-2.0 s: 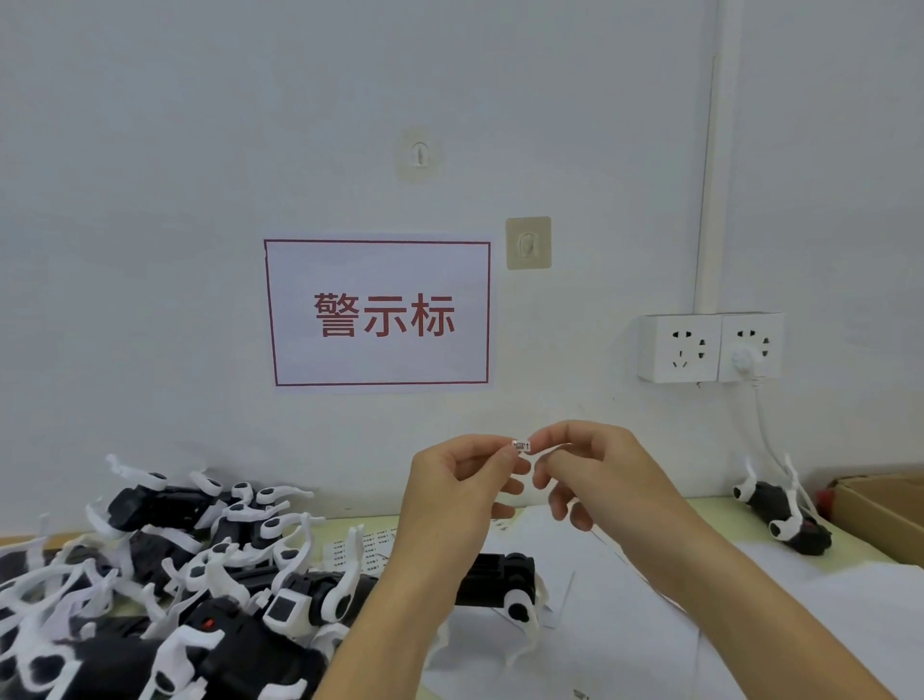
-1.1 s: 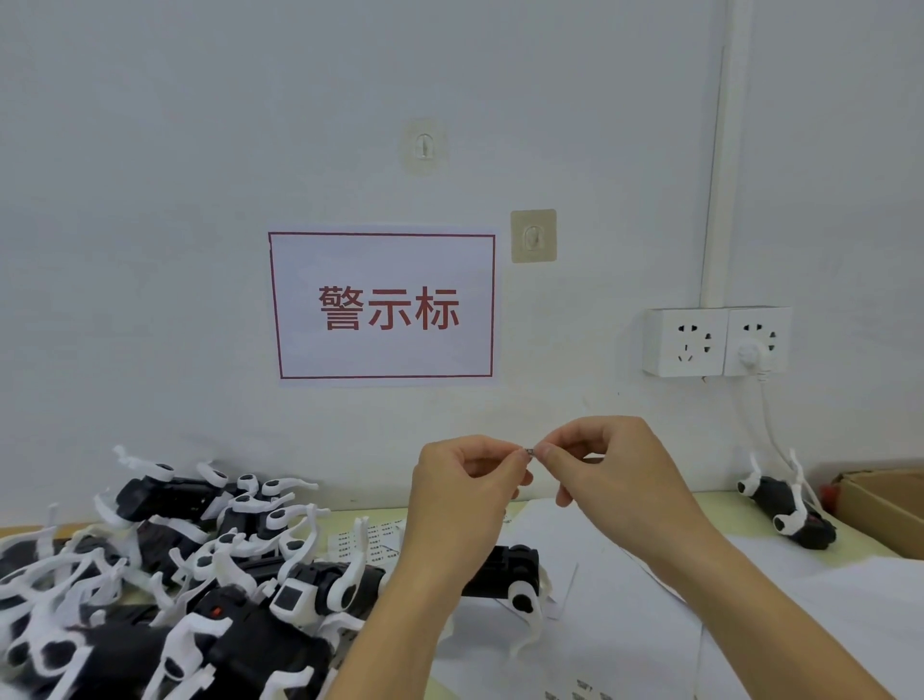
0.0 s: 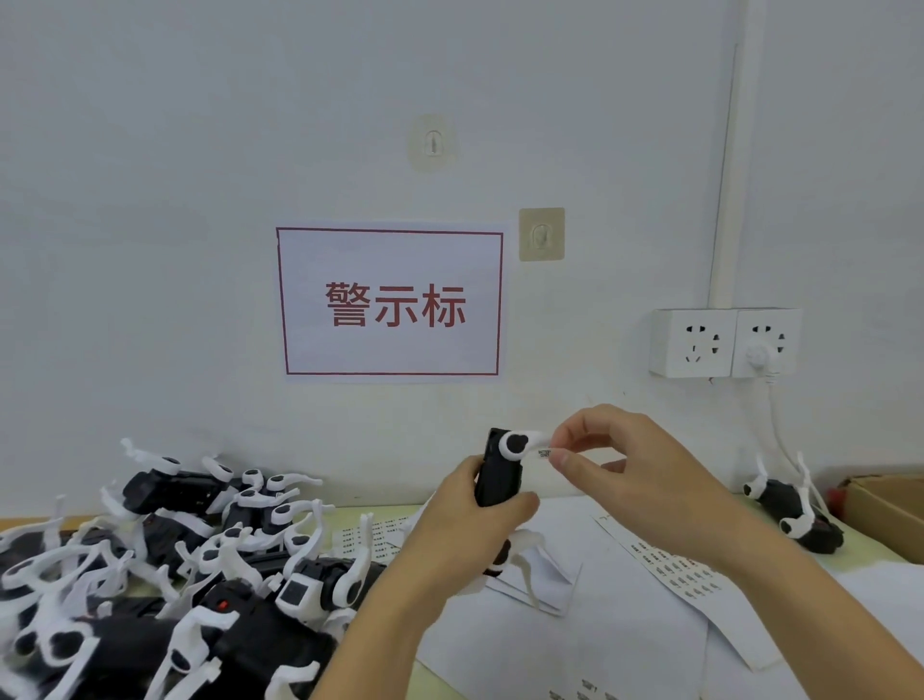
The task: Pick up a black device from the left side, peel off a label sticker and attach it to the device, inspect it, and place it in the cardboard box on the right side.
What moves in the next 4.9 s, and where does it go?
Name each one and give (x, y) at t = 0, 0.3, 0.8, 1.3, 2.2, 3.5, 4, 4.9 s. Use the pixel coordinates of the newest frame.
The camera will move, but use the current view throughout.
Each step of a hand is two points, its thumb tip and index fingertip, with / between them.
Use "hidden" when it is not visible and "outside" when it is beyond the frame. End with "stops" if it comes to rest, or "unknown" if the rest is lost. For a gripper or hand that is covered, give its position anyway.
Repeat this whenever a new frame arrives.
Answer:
black robot dog toy with white legs: (495, 488) (506, 465) (521, 463) (519, 464) (513, 458) (509, 458) (509, 460) (511, 471)
small white label sticker: (544, 452) (544, 443) (554, 457) (548, 460) (539, 456) (529, 453) (534, 452) (527, 435)
left hand: (535, 493)/(521, 475) (545, 475)/(519, 400) (558, 472)/(538, 393) (553, 464)/(535, 388) (547, 457)/(528, 386) (533, 453)/(526, 392) (536, 459)/(531, 393) (532, 449)/(527, 382)
right hand: (548, 447)/(550, 457) (550, 438)/(552, 449) (557, 441)/(561, 464) (549, 439)/(551, 460) (546, 437)/(541, 451) (540, 458)/(545, 456) (536, 448)/(553, 419) (538, 442)/(525, 409)

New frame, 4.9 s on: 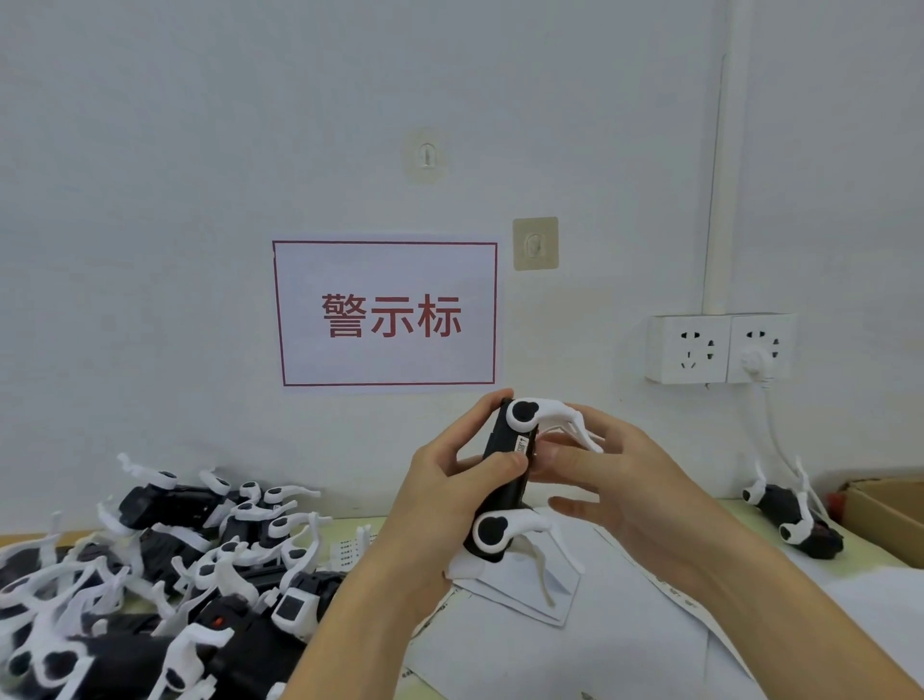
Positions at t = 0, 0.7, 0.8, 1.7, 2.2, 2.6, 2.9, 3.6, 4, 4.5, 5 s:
black robot dog toy with white legs: (504, 483) (501, 489) (503, 489) (514, 491) (509, 487) (510, 486) (516, 488) (521, 488) (535, 498) (532, 438) (514, 428)
small white label sticker: (521, 446) (510, 457) (515, 454) (530, 453) (525, 448) (526, 450) (537, 458) (541, 461) (559, 471) (561, 430) (542, 426)
left hand: (526, 460)/(521, 392) (506, 447)/(515, 416) (507, 455)/(522, 418) (524, 463)/(526, 399) (519, 461)/(522, 395) (519, 465)/(524, 395) (526, 466)/(531, 395) (522, 463)/(537, 389) (537, 463)/(526, 390) (518, 444)/(472, 419) (467, 398)/(470, 408)
right hand: (532, 452)/(519, 419) (518, 455)/(521, 418) (524, 456)/(523, 421) (529, 449)/(535, 403) (531, 457)/(531, 398) (551, 450)/(533, 406) (551, 445)/(533, 409) (559, 458)/(533, 411) (574, 397)/(537, 417) (607, 388)/(563, 381) (582, 385)/(561, 403)

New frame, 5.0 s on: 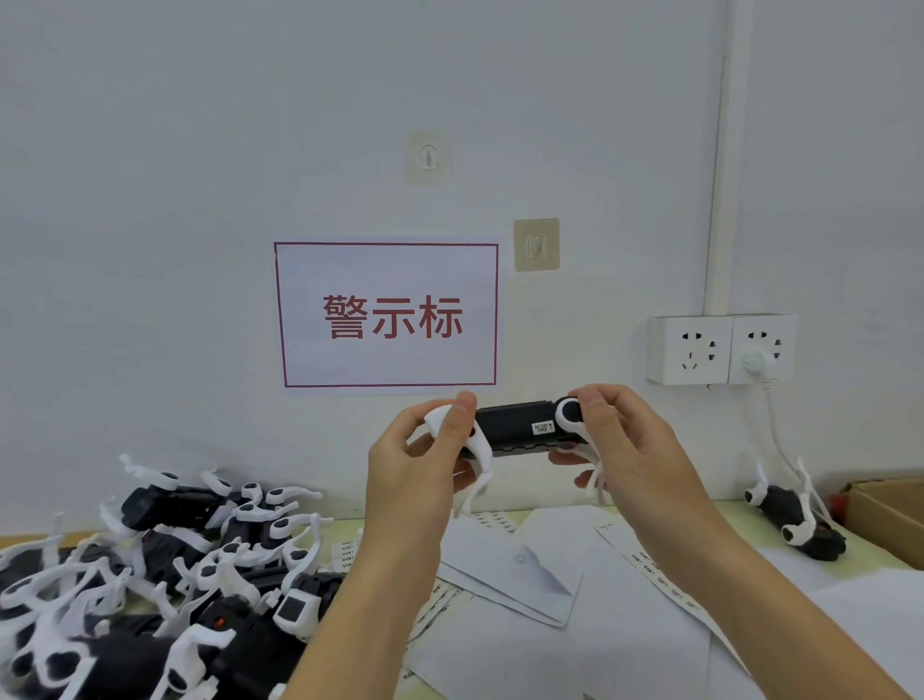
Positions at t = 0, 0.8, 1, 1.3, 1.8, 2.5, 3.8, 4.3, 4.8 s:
black robot dog toy with white legs: (515, 429) (542, 441) (549, 443) (538, 441) (515, 443) (554, 465) hidden hidden hidden
small white label sticker: (543, 427) (579, 424) (581, 422) (561, 420) (533, 446) (578, 461) hidden hidden hidden
left hand: (469, 399)/(472, 409) (469, 386)/(490, 400) (467, 391)/(493, 407) (446, 414)/(475, 420) (460, 430)/(480, 431) (523, 422)/(514, 440) unknown
right hand: (584, 386)/(562, 404) (597, 417)/(573, 437) (601, 406)/(576, 434) (581, 397)/(566, 432) (567, 414)/(546, 411) (600, 428)/(564, 450) unknown

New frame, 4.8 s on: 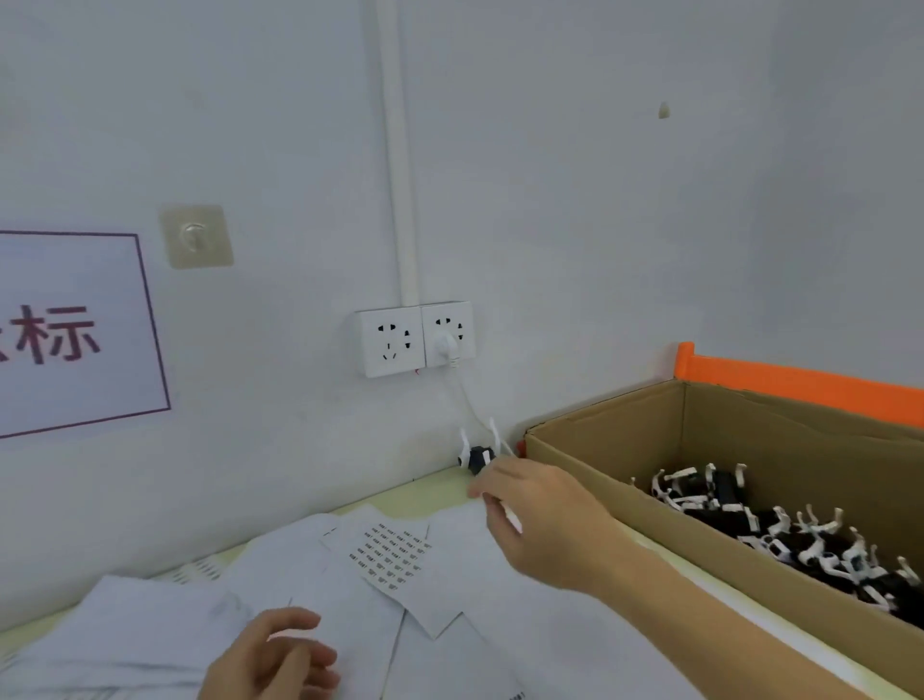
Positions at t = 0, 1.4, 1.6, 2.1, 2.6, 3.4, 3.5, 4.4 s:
black robot dog toy with white legs: hidden outside outside outside (139, 648) (58, 683) (65, 676) (96, 665)

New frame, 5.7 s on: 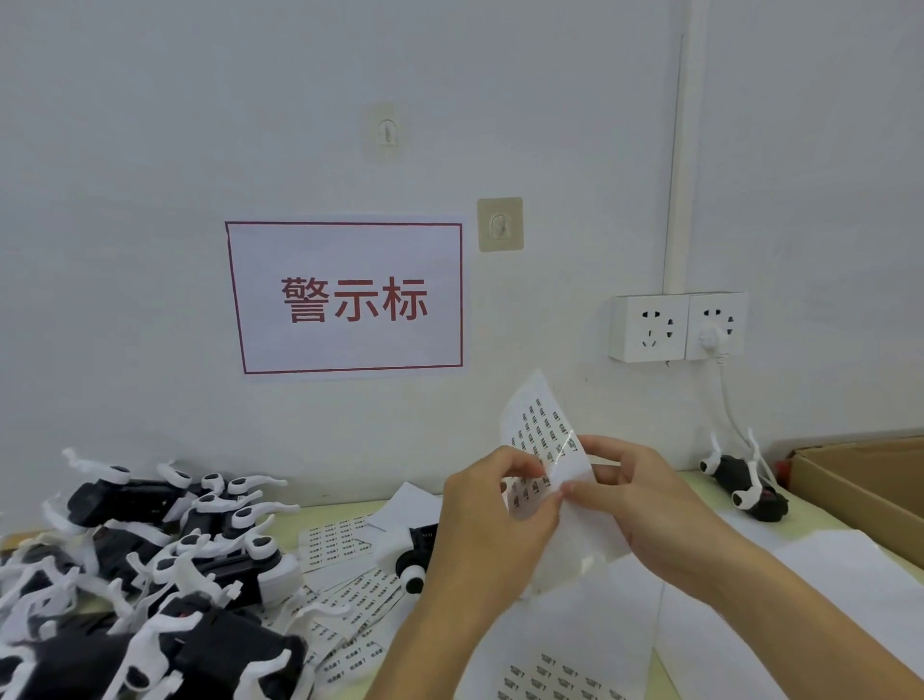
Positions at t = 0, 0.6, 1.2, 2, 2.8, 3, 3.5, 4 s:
left hand: (560, 488)/(552, 474) (554, 489)/(555, 471) (542, 480)/(555, 487) (533, 475)/(547, 483) (523, 470)/(536, 481) (523, 469)/(539, 481) (519, 473)/(530, 485) (526, 479)/(533, 490)
right hand: (564, 493)/(542, 450) (560, 487)/(545, 438) (550, 486)/(551, 434) (550, 479)/(551, 429) (553, 488)/(549, 433) stops

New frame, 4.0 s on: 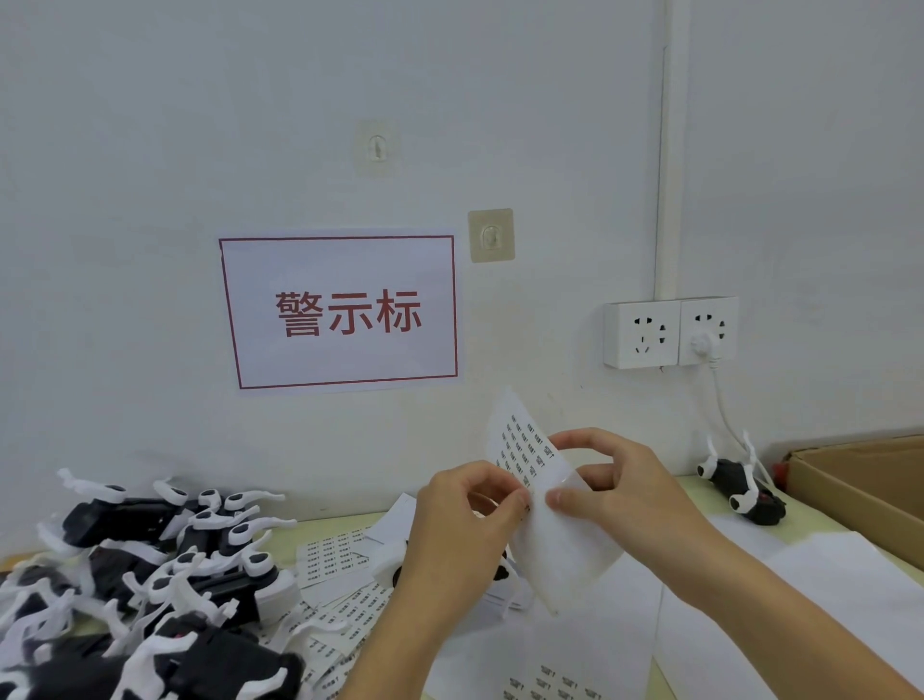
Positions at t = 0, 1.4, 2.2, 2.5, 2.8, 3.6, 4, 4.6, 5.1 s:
black robot dog toy with white legs: (400, 567) (400, 567) (400, 567) (400, 567) (400, 567) (400, 567) (400, 567) (464, 550) (478, 500)
white sheet of label stickers: (547, 497) (625, 600) stops
small white label sticker: (525, 499) (498, 467) (521, 456) (521, 462) (520, 465) (530, 464) (534, 472) (541, 467) (547, 456)
left hand: (521, 489)/(528, 500) (492, 462)/(505, 469) (517, 458)/(527, 460) (516, 459)/(526, 472) (518, 462)/(528, 474) (526, 464)/(534, 481) (506, 469)/(531, 488) (448, 563)/(455, 529) (496, 489)/(502, 464)
right hand: (550, 498)/(543, 445) (531, 514)/(484, 452) (546, 494)/(509, 461) (548, 493)/(514, 468) (550, 488)/(514, 468) (536, 457)/(534, 469) (541, 464)/(538, 479) (550, 462)/(544, 476) (551, 453)/(553, 470)

